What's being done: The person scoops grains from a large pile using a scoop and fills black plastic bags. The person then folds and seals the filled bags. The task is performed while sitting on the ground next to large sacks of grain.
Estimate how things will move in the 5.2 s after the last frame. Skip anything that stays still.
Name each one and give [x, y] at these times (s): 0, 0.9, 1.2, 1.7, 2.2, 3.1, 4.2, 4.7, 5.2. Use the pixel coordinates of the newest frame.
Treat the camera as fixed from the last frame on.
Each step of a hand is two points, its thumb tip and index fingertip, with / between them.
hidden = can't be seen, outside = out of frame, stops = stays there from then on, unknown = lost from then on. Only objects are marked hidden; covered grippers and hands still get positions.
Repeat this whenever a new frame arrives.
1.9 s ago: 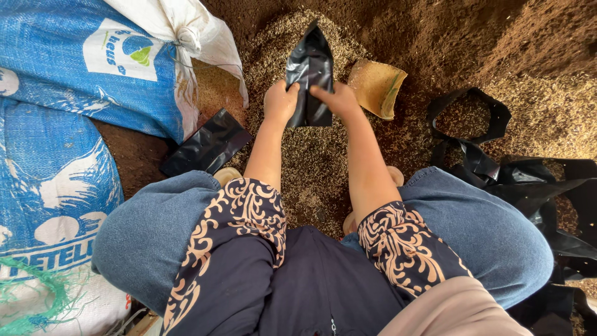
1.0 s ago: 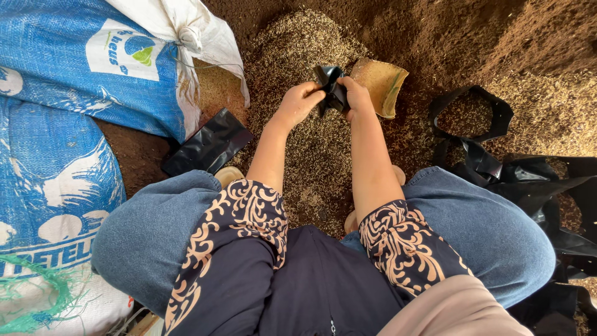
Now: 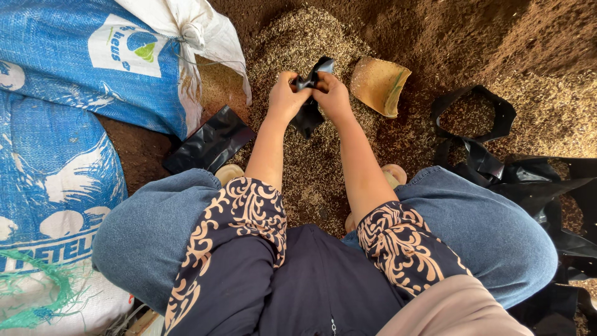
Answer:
black plastic bag: [312, 93] [302, 87] [309, 88] [300, 89] [317, 103] [308, 103] [296, 47] stops
yellowish plastic scoop: [380, 86] [380, 86] [380, 86] [380, 86] [380, 86] [380, 86] [380, 73] [350, 93] [354, 96]
left hand: [306, 86]/[297, 79] [290, 93]/[282, 86] [294, 90]/[291, 90] [271, 99]/[264, 88] [303, 101]/[293, 103] [287, 91]/[285, 88] [273, 110]/[251, 104] [297, 107]/[276, 108] [332, 105]/[310, 97]
right hand: [315, 91]/[318, 73] [310, 91]/[348, 62] [329, 94]/[333, 91] [320, 105]/[330, 73] [329, 84]/[338, 79] [296, 122]/[295, 93] [401, 88]/[402, 76] [371, 110]/[370, 95] [368, 115]/[374, 103]

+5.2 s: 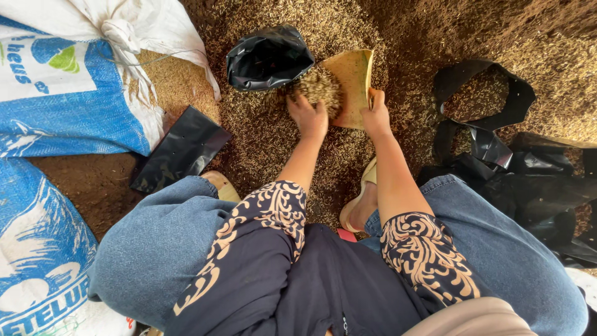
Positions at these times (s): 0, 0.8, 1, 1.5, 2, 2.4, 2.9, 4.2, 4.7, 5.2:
black plastic bag: [270, 59] [270, 59] [265, 68] [291, 56] [299, 83] [288, 96] [294, 104] [299, 102] [299, 102] [290, 111]
yellowish plastic scoop: [347, 88] [357, 84] [365, 70] [345, 78] [348, 62] [321, 51] [376, 43] [341, 21] [364, 16] [349, 89]
left hand: [321, 98]/[295, 89] [252, 56]/[249, 44] [242, 61]/[202, 44] [289, 71]/[286, 62] [306, 97]/[305, 86] [273, 105]/[272, 100] [273, 114]/[277, 112] [311, 12]/[300, 1] [304, 86]/[289, 59] [280, 73]/[277, 75]
right hand: [364, 109]/[371, 93] [376, 89]/[375, 85] [387, 75]/[382, 73] [367, 77]/[364, 82] [336, 74]/[376, 53] [320, 82]/[352, 32] [373, 60]/[412, 32] [353, 35]/[364, 1] [383, 28]/[389, 12] [372, 87]/[377, 77]

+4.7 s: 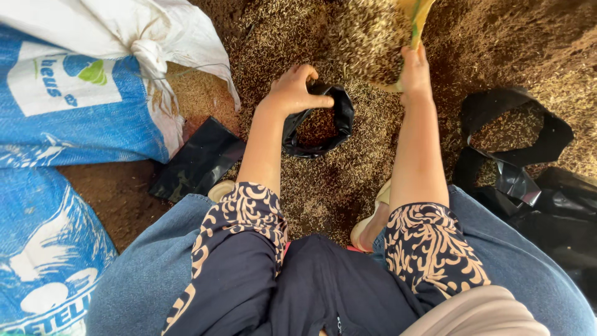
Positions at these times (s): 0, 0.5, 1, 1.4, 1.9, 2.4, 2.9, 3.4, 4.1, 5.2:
black plastic bag: [317, 121] [314, 128] [315, 131] [307, 133] [306, 126] [323, 122] [326, 121] [324, 118] [319, 117] [311, 123]
yellowish plastic scoop: [392, 39] [372, 109] [347, 94] [386, 61] [398, 70] stops
left hand: [330, 105]/[316, 78] [306, 90]/[303, 92] [303, 86]/[298, 90] [293, 88]/[287, 89] [301, 134]/[290, 131] [283, 110]/[277, 113] [294, 106]/[290, 97] [303, 115]/[300, 115] [303, 110]/[287, 89] [300, 92]/[297, 94]
right hand: [410, 52]/[417, 37] [398, 110]/[402, 99] [344, 116]/[380, 85] [382, 89]/[427, 55] [327, 114]/[334, 107] [362, 105]/[372, 103] [358, 95]/[360, 95] [339, 84]/[337, 81] [331, 116]/[325, 111] [317, 102]/[324, 80]

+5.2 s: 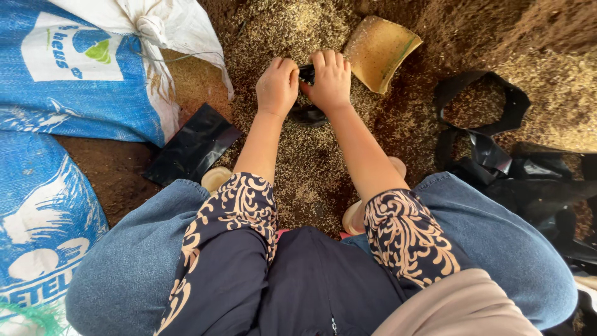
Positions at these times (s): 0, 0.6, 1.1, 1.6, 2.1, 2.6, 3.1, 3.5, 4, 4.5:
black plastic bag: [307, 95] [306, 93] [319, 88] [322, 93] [334, 91] [343, 87] [335, 89] [335, 95] stops
left hand: [295, 69]/[292, 71] [280, 67]/[271, 61] [293, 89]/[287, 94] [303, 102]/[292, 113] [318, 84]/[315, 100] [326, 88]/[322, 105] [293, 95]/[297, 102] [298, 127]/[296, 115] [327, 73]/[323, 42] [315, 87]/[309, 88]
right hand: [311, 81]/[318, 60] [345, 70]/[346, 74] [347, 79]/[348, 89] [348, 77]/[371, 53] [334, 89]/[326, 92] [316, 98]/[319, 109] [317, 94]/[312, 102] [307, 90]/[301, 102] [357, 81]/[373, 74] [363, 85]/[367, 83]

